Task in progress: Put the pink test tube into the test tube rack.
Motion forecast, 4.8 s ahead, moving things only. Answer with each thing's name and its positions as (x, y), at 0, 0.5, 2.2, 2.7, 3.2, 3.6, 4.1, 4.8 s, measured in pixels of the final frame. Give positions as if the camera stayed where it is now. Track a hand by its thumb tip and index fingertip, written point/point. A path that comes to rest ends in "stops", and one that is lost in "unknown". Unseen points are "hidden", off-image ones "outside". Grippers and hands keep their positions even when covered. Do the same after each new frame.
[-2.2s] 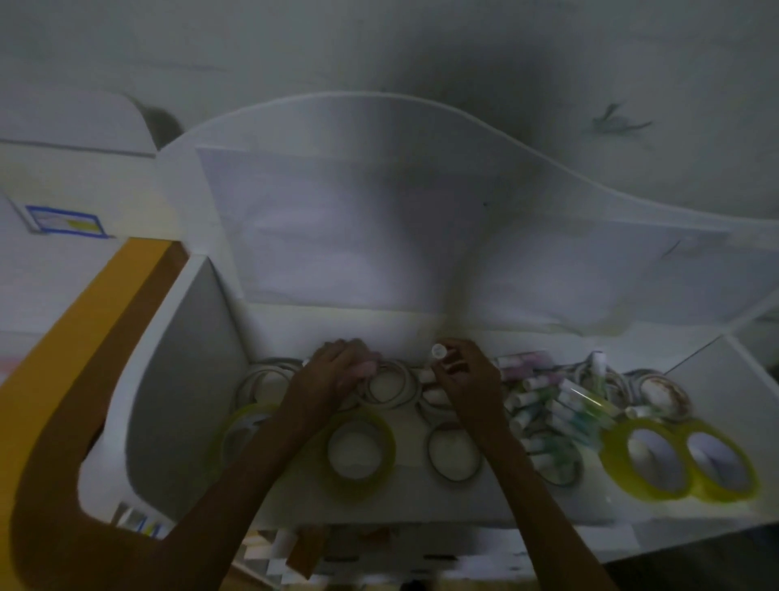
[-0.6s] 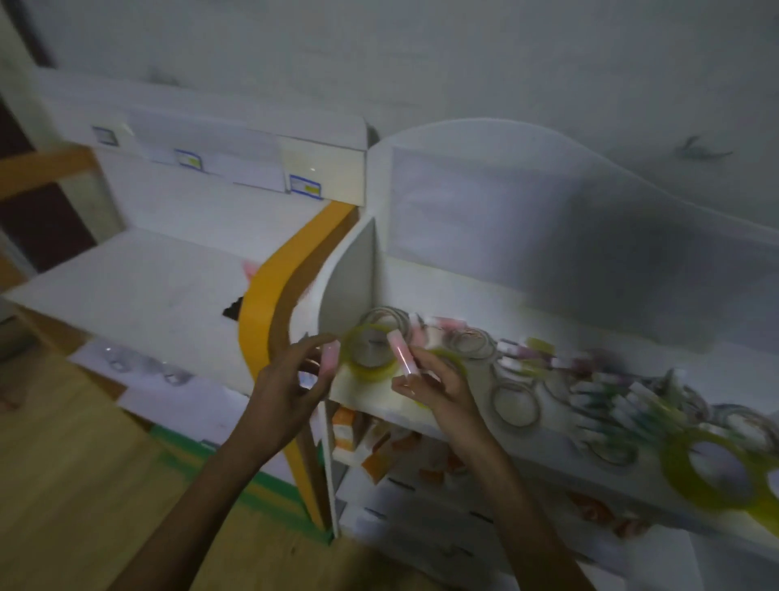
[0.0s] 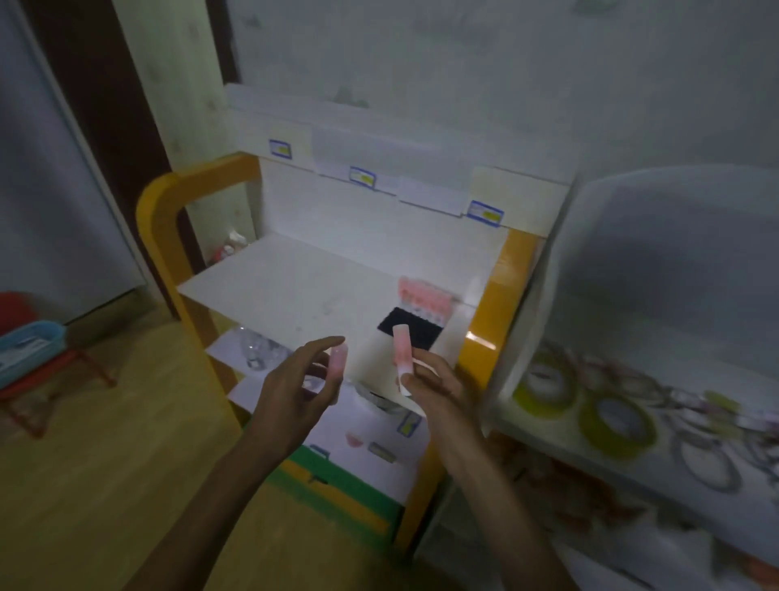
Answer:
pink test tube: (336, 366) (332, 304) (402, 298) stops
pink test tube: (403, 357) (395, 315) hidden (410, 296) stops
left hand: (341, 363)/(344, 344) (337, 315)/(338, 285) (399, 296)/(406, 284) (393, 295)/(402, 287) (378, 306)/(389, 278) (375, 298)/(384, 270) (362, 294)/(380, 273) (505, 415)/(545, 382)
right hand: (398, 375)/(403, 352) (377, 324)/(408, 296) unknown

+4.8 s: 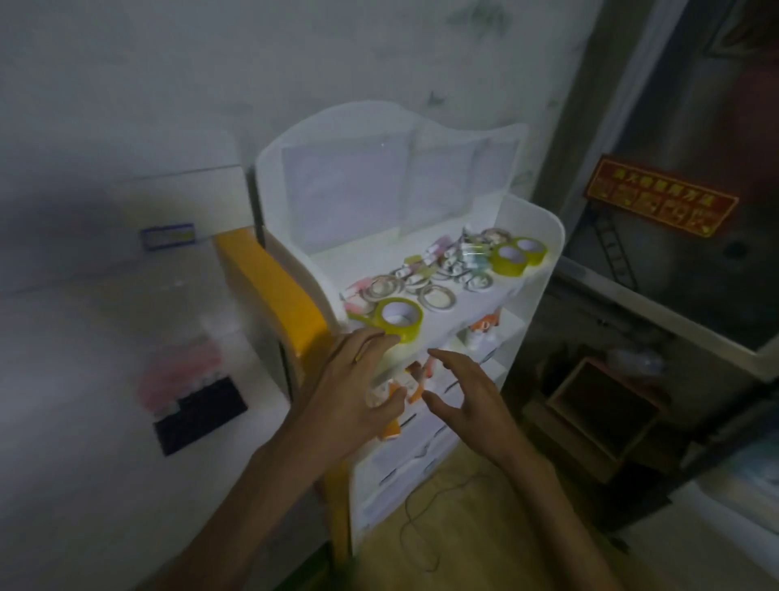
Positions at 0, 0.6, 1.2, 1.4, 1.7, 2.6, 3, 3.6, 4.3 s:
pink test tube: (357, 303) (357, 303) (355, 303) (354, 302) (348, 304) (344, 318) (346, 314) (352, 274) (381, 285)
pink test tube: (357, 288) (357, 288) (357, 288) (357, 288) (353, 289) (372, 278) (384, 272) (396, 264) (412, 275)
left hand: (408, 386)/(401, 337) (465, 327)/(444, 302) (401, 282)/(381, 264) (373, 284)/(359, 279) (361, 288)/(353, 282) (365, 311)/(348, 295) (366, 305)/(353, 303) (368, 255)/(355, 263) (402, 269)/(390, 261)
right hand: (426, 392)/(432, 349) (483, 324)/(478, 296) (419, 275)/(410, 261) (398, 276)/(384, 266) (375, 280)/(366, 279) (384, 267)/(379, 266) (395, 265)/(393, 261) (410, 259)/(408, 253) (418, 261)/(410, 257)

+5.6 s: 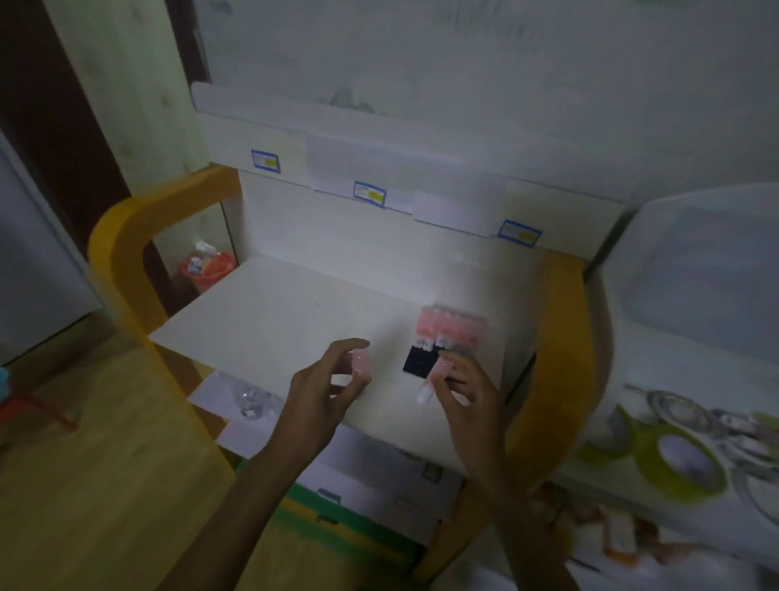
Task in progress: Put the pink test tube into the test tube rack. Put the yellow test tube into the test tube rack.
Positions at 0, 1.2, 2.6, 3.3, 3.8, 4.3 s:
pink test tube: (359, 364) (444, 333) stops
pink test tube: (433, 379) (471, 343) (452, 337) stops
left hand: (370, 376)/(370, 347) (441, 331)/(449, 320) (416, 329)/(422, 295) (389, 338)/(401, 291) (448, 363)/(475, 318) (716, 590)/(754, 527)
right hand: (431, 381)/(441, 358) (471, 338)/(483, 331) (451, 340)/(457, 327) (445, 345)/(467, 316) (504, 388)/(532, 359) outside

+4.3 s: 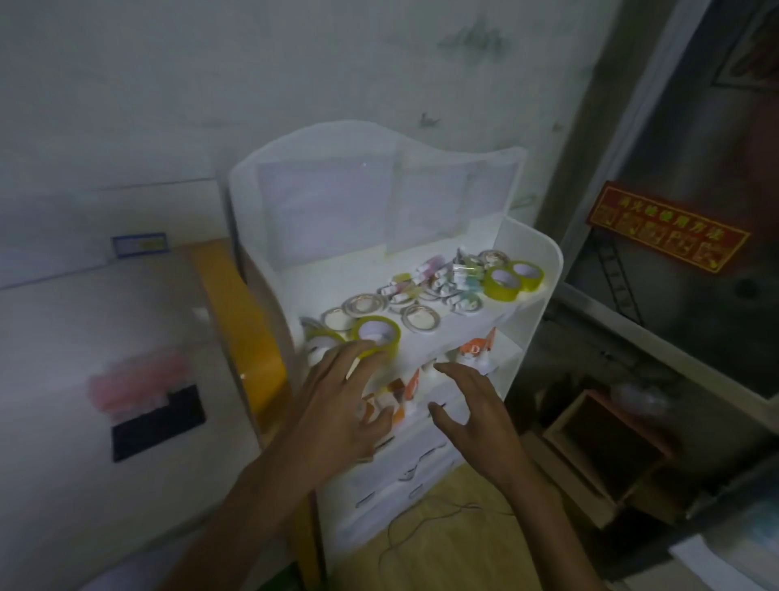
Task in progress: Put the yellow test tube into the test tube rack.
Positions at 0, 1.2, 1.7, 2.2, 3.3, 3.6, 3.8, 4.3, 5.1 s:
yellow test tube: hidden (407, 299) (407, 299) (409, 291) (441, 263) (439, 264) (430, 268) (380, 331) outside
yellow test tube: hidden (467, 267) (467, 267) (468, 265) (468, 264) (475, 253) (469, 255) (416, 295) (117, 506)
left hand: (390, 403)/(386, 352) (429, 295)/(415, 272) (428, 290)/(418, 280) (418, 293)/(415, 276) (453, 258)/(448, 246) (452, 260)/(445, 246) (445, 269)/(439, 251) (403, 335)/(381, 312) outside
right hand: (429, 405)/(434, 366) (460, 288)/(457, 284) (452, 278)/(443, 270) (455, 276)/(442, 274) (480, 259)/(477, 254) (483, 240)/(479, 236) (476, 241)/(472, 236) (416, 295)/(413, 276) (109, 500)/(84, 481)

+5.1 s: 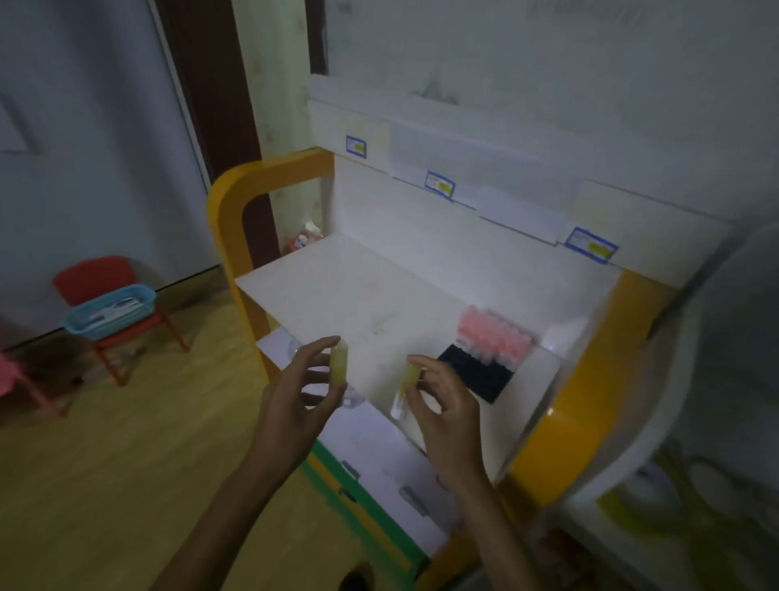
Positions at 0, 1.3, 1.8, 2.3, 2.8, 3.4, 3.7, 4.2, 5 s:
yellow test tube: (338, 368) (457, 331) (459, 334) (455, 331) (464, 331) (464, 331) (464, 331) hidden hidden
yellow test tube: (407, 389) (475, 341) (468, 338) (466, 338) (469, 338) (469, 338) (469, 338) hidden hidden
left hand: (345, 379)/(341, 337) (453, 330)/(461, 311) (455, 331)/(459, 325) (447, 331)/(460, 321) (441, 332)/(465, 305) (541, 385)/(578, 338) outside outside outside
right hand: (408, 381)/(412, 357) (472, 338)/(484, 333) (467, 335)/(474, 330) (466, 338)/(475, 336) (465, 350)/(486, 325) (571, 412)/(625, 389) outside outside outside

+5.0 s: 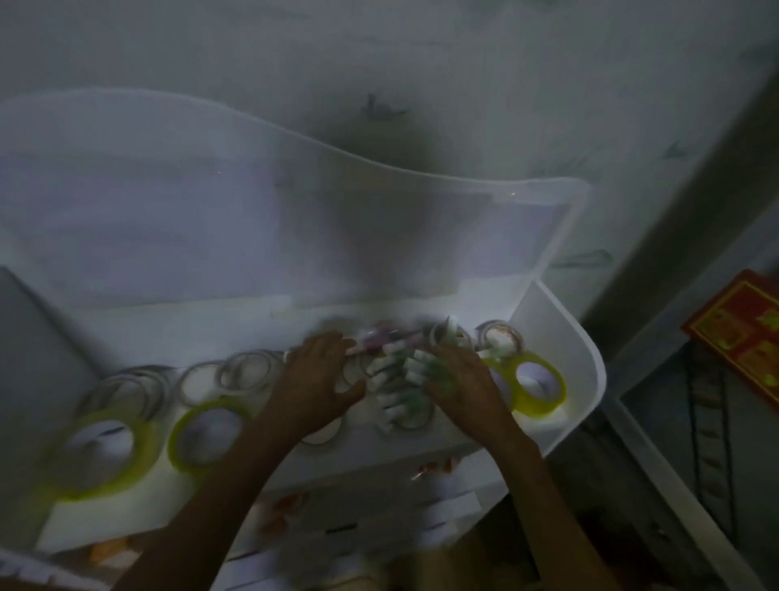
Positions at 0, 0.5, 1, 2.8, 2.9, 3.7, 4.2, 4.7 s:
purplish-pink test tube: (369, 345) (369, 345) (369, 345) (280, 332) (277, 343) outside hidden outside
purplish-pink test tube: (404, 344) (404, 344) (390, 348) (414, 324) (399, 334) (88, 472) outside outside
left hand: (362, 385)/(351, 348) (363, 378)/(347, 351) (355, 374)/(342, 349) (285, 338)/(278, 315) (287, 347)/(278, 323) outside unknown
right hand: (423, 379)/(424, 351) (412, 349)/(416, 332) (404, 353)/(393, 346) (416, 323)/(414, 321) (401, 331)/(399, 321) (98, 470)/(85, 445) outside outside

